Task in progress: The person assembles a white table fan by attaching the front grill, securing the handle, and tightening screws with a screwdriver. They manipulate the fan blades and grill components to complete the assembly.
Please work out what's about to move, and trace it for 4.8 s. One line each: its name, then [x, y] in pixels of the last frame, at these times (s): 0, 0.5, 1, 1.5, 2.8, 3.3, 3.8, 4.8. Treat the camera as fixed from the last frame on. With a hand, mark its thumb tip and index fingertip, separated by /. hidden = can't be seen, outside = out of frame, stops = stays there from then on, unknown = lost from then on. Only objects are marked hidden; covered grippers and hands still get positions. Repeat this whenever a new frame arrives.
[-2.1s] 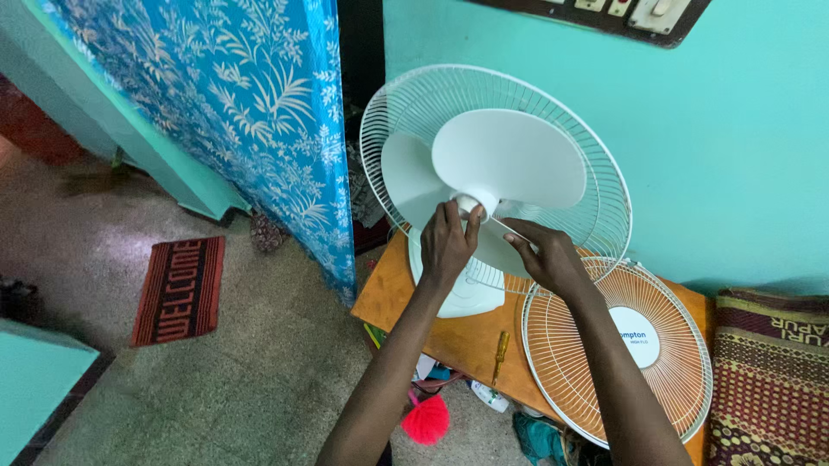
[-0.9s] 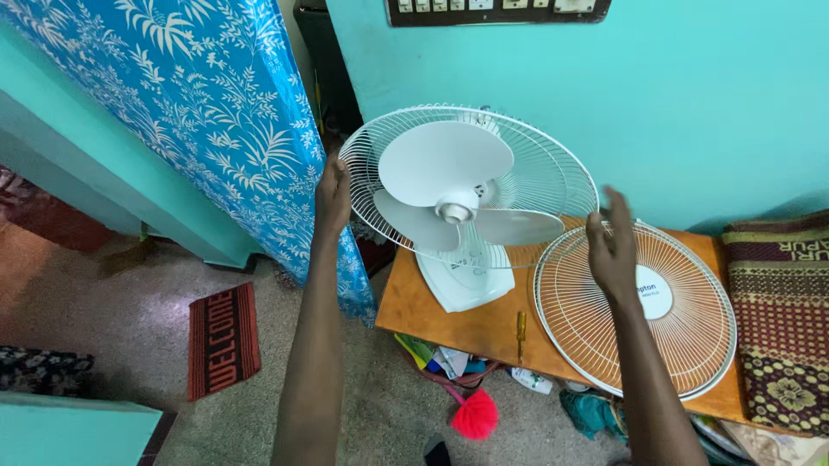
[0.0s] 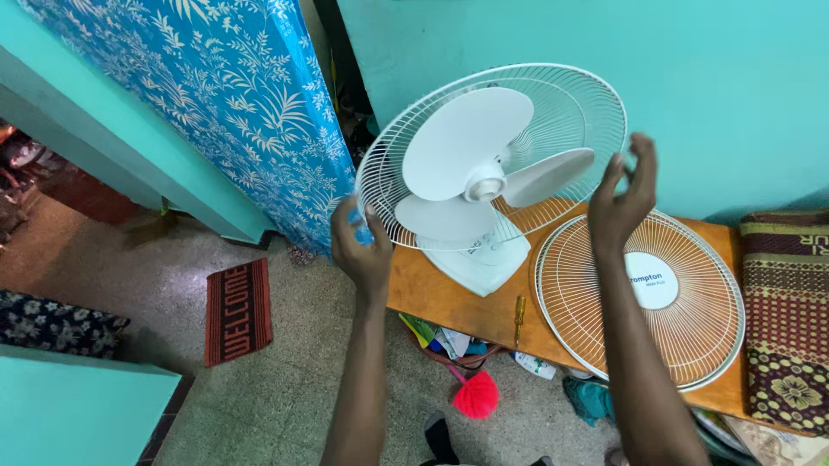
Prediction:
white table fan: [484, 181] [481, 193] [492, 199] stops
white wire front grill with Crompton badge: [648, 281] [648, 281] [648, 281] [648, 281] [667, 307] [710, 324] [716, 325] [757, 378]
left hand: [374, 210]/[355, 198] [420, 193]/[419, 190] [442, 284]/[444, 299] [554, 372]/[552, 366] [555, 308]/[562, 318] [601, 296]/[606, 325] [643, 295]/[628, 325] [646, 344]/[603, 288]
right hand: [617, 160]/[635, 139] [542, 221]/[563, 196] [590, 354]/[593, 347] [669, 444]/[680, 435] [653, 392]/[675, 368] [754, 406]/[775, 399] [740, 409]/[746, 396] outside/[769, 430]

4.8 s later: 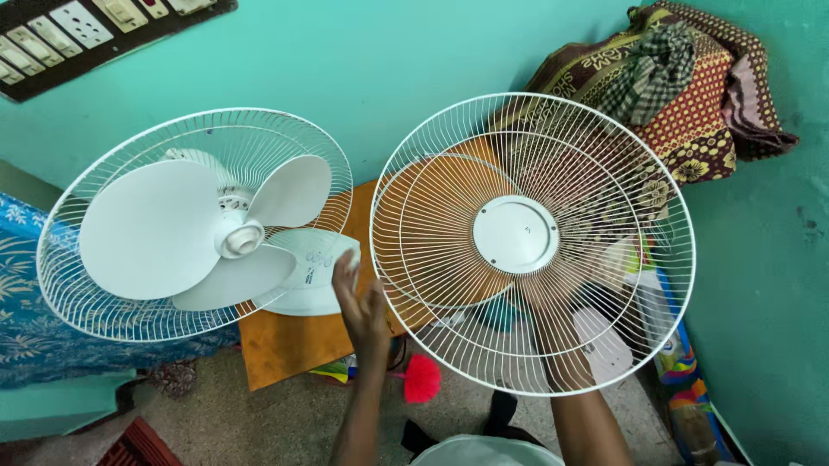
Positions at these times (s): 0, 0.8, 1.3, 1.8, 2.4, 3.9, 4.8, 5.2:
white wire front grill with Crompton badge: [516, 234] [469, 296] [363, 301] [298, 325] [251, 272] [234, 242] [316, 296] [460, 305]
left hand: [381, 283]/[344, 256] [345, 351]/[358, 345] [291, 379]/[305, 357] [196, 423]/[214, 391] [104, 368]/[143, 351] [90, 331]/[105, 309] [175, 371]/[195, 360] [329, 297]/[349, 310]
right hand: [582, 286]/[535, 267] [543, 219]/[511, 213] [427, 172]/[409, 166] [326, 196]/[340, 190] [330, 168]/[322, 154] [301, 138]/[298, 112] [422, 197]/[429, 213] [602, 252]/[602, 274]

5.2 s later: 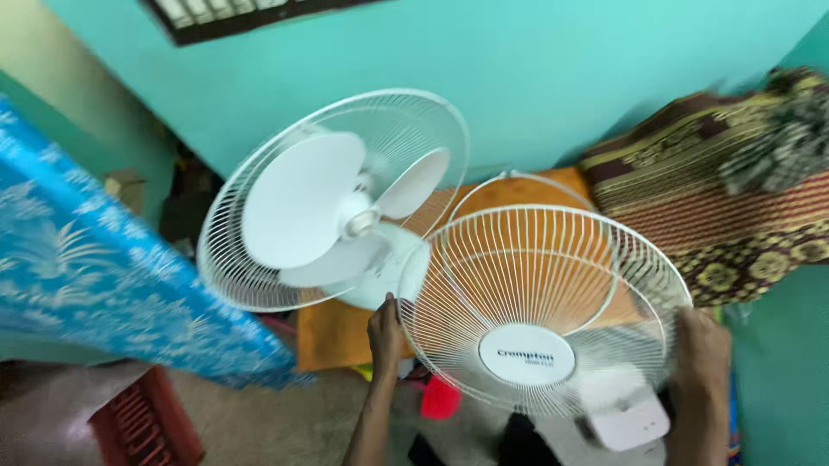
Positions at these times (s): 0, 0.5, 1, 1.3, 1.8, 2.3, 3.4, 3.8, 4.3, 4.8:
white wire front grill with Crompton badge: [531, 334] [676, 286] [721, 253] [672, 253] [542, 273] [534, 282] stops
white plastic grill locking ring: [531, 256] [516, 265] [595, 222] [702, 126] [688, 142] [722, 158] [638, 190] [622, 206] [600, 218] [574, 270]
checkered cloth: [781, 145] [781, 145] [781, 145] [781, 145] [781, 145] [781, 145] [781, 145] [791, 145] [785, 190] [569, 280]
left hand: [390, 296]/[404, 313] [438, 279]/[426, 281] [489, 244]/[488, 272] [415, 288]/[421, 312] [285, 365]/[335, 369] [385, 322]/[407, 340] [449, 270]/[454, 302] [480, 267]/[478, 300] [535, 252]/[523, 276] [543, 292]/[529, 296]
right hand: [686, 311]/[678, 333] outside outside [782, 315]/[765, 331] [528, 329]/[545, 312] [555, 341]/[550, 326] [769, 179]/outside [771, 162]/[783, 162] outside [578, 233]/[560, 218]

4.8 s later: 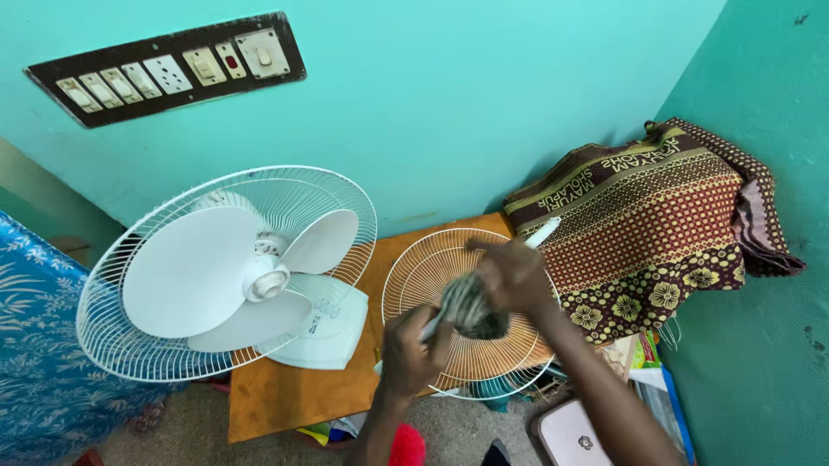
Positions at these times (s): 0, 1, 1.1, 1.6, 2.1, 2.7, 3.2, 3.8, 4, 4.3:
white plastic grill locking ring: [466, 298] [474, 301] [479, 307] [472, 328] [473, 321] [488, 305] [483, 322] [493, 299] [485, 297] [486, 293]
checkered cloth: [471, 307] [625, 265] [672, 249] [572, 298] [514, 298] [545, 310] [480, 301] [597, 307] [591, 307] [582, 333]
left hand: [450, 320]/[440, 325] [460, 296]/[446, 313] [445, 301]/[432, 321] [482, 300]/[469, 318] [495, 303]/[467, 319] [478, 309]/[479, 300] [470, 295]/[472, 306] [422, 300]/[417, 313] [434, 282]/[426, 306] [463, 275]/[453, 299]
right hand: [483, 263]/[472, 250] [691, 235]/[668, 211] [700, 237]/[679, 213] [513, 258]/[499, 259] [513, 264]/[516, 277] [617, 249]/[574, 245] [482, 264]/[488, 286] [593, 237]/[575, 246] [615, 238]/[591, 245] [600, 239]/[581, 248]

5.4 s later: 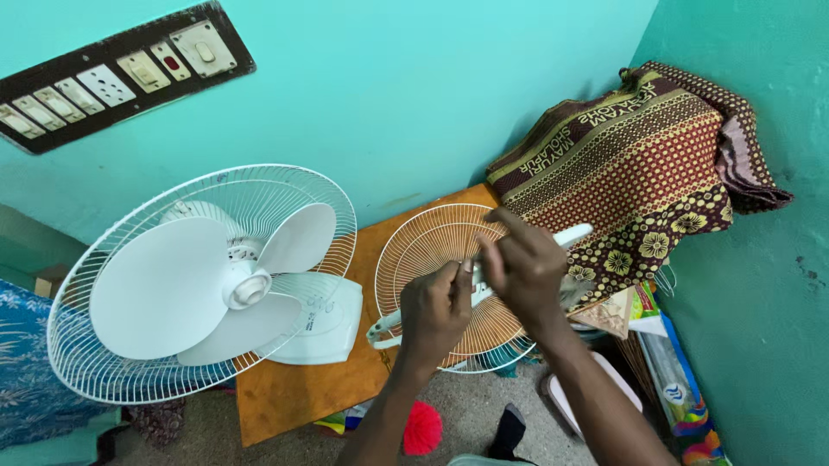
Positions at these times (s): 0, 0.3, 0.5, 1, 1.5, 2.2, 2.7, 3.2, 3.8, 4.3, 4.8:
white plastic grill locking ring: [478, 285] [474, 277] [457, 276] [464, 285] [464, 290] [462, 306] [467, 272] [418, 284] [390, 257] [309, 329] [284, 331]
checkered cloth: [565, 293] [504, 300] [529, 259] [483, 330] [553, 283] [561, 262] [548, 277] [650, 194] [639, 126] hidden hidden
left hand: [467, 267]/[466, 283] [467, 267]/[465, 287] [459, 271]/[461, 284] [465, 277]/[462, 291] [460, 286]/[458, 295] [464, 268]/[453, 286] [404, 264]/[408, 288] [242, 292]/[279, 313] [214, 372]/[260, 380] outside [191, 443]/[204, 410]
right hand: [482, 235]/[492, 257] [489, 228]/[501, 250] [522, 206]/[519, 210] [468, 248]/[484, 266] [552, 198]/[537, 208] [560, 213]/[542, 227] [607, 200]/[568, 224] [768, 118]/[718, 137] [551, 212]/[501, 243] [441, 276]/[427, 269] [326, 263]/[311, 254]

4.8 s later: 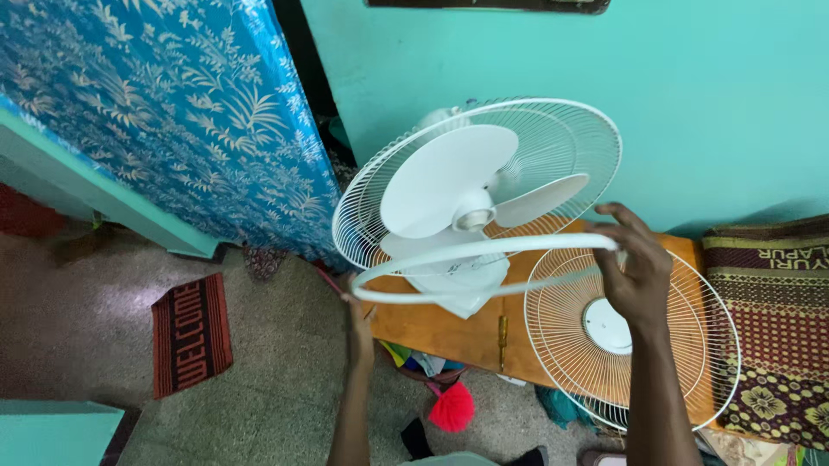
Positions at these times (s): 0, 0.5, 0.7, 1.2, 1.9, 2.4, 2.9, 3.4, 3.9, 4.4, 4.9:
white plastic grill locking ring: [484, 269] [453, 217] [454, 192] [462, 200] [470, 185] [478, 183] [469, 183] [472, 180] [473, 180] [477, 178] [479, 173]
left hand: [343, 298]/[352, 276] [340, 273]/[336, 252] [336, 257]/[341, 244] [348, 255]/[348, 245] [354, 256]/[350, 252] [353, 258]/[350, 257] [353, 257]/[349, 257] [355, 255]/[351, 256] [353, 256]/[350, 256] [347, 249]/[344, 247] [342, 241]/[339, 233]
right hand: [594, 244]/[591, 227] [556, 167]/[550, 139] [576, 139]/[557, 102] [579, 141]/[561, 113] [589, 101]/[569, 79] [631, 181]/[645, 150] [572, 219]/[573, 204] [578, 209]/[576, 198] stops

